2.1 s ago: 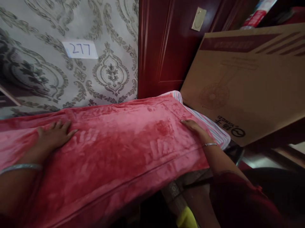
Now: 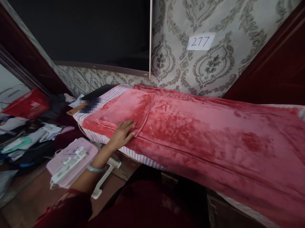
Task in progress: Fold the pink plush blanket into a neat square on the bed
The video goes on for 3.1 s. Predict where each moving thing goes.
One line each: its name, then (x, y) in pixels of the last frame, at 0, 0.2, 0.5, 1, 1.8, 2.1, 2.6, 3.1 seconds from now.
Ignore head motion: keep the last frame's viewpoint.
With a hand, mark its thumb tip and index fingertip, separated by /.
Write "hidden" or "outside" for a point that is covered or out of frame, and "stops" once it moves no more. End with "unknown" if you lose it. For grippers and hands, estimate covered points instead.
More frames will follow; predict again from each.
pink plush blanket: (167, 118) (167, 118) (167, 118) (167, 118) (163, 113) (162, 114) (160, 114) (159, 114)
left hand: (134, 131)/(135, 123) (134, 138)/(138, 130) (133, 135)/(136, 128) (164, 128)/(165, 123) (166, 132)/(168, 128) (169, 126)/(169, 124) (176, 118)/(177, 116) (191, 113)/(191, 114)

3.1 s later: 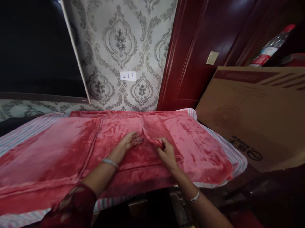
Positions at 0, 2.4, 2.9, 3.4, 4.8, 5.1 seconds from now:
left hand: (138, 132)/(139, 132) (133, 144)/(128, 132) (131, 141)/(127, 130) (135, 120)/(132, 115) (127, 124)/(121, 119) (127, 135)/(126, 125)
right hand: (157, 147)/(154, 143) (171, 161)/(172, 149) (172, 162)/(169, 151) (172, 163)/(169, 151) (171, 162)/(167, 152) (171, 161)/(168, 150)

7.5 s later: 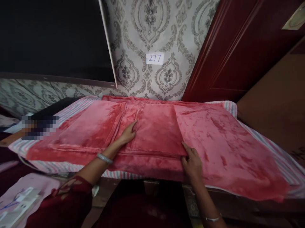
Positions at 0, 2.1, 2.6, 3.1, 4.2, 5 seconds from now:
left hand: (134, 132)/(137, 119) (142, 108)/(140, 102) (142, 110)/(141, 105) (141, 109)/(141, 106) (164, 122)/(164, 117) (150, 118)/(146, 113)
right hand: (184, 155)/(181, 142) (164, 113)/(166, 108) (160, 111)/(162, 108) (160, 111)/(163, 108) (167, 120)/(165, 115) (168, 118)/(165, 114)

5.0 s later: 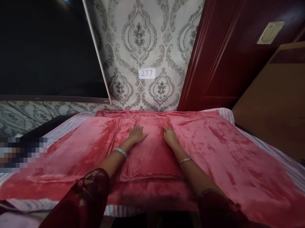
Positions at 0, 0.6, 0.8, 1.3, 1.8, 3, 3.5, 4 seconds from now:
left hand: (147, 133)/(142, 128) (159, 126)/(159, 122) (155, 125)/(152, 120) (140, 125)/(138, 121) (164, 163)/(162, 148) (138, 157)/(138, 145) stops
right hand: (166, 132)/(163, 127) (163, 126)/(161, 122) (164, 126)/(162, 122) (164, 125)/(162, 120) (165, 150)/(163, 141) (173, 161)/(173, 150) (172, 159)/(172, 150) (175, 143)/(175, 135)

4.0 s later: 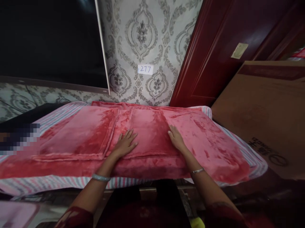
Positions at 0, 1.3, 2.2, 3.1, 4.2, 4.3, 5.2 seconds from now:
left hand: (137, 143)/(137, 134) (146, 128)/(142, 122) (143, 128)/(140, 121) (144, 116)/(139, 113) (149, 131)/(144, 123) (148, 131)/(144, 123) (153, 150)/(153, 138)
right hand: (168, 131)/(167, 125) (160, 130)/(159, 125) (155, 122)/(158, 119) (156, 122)/(156, 119) (156, 122)/(157, 119) (157, 122)/(157, 119) (157, 142)/(157, 134)

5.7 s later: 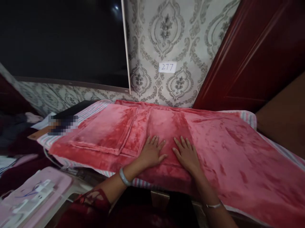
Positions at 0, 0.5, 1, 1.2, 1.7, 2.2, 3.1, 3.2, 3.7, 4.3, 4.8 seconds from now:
left hand: (167, 156)/(165, 141) (138, 125)/(139, 124) (135, 115)/(135, 114) (135, 113)/(136, 114) (138, 115)/(138, 111) (137, 111)/(137, 110) (134, 125)/(134, 121) (133, 125)/(133, 122) (132, 141)/(131, 131) (107, 134)/(106, 127) (91, 134)/(88, 128)

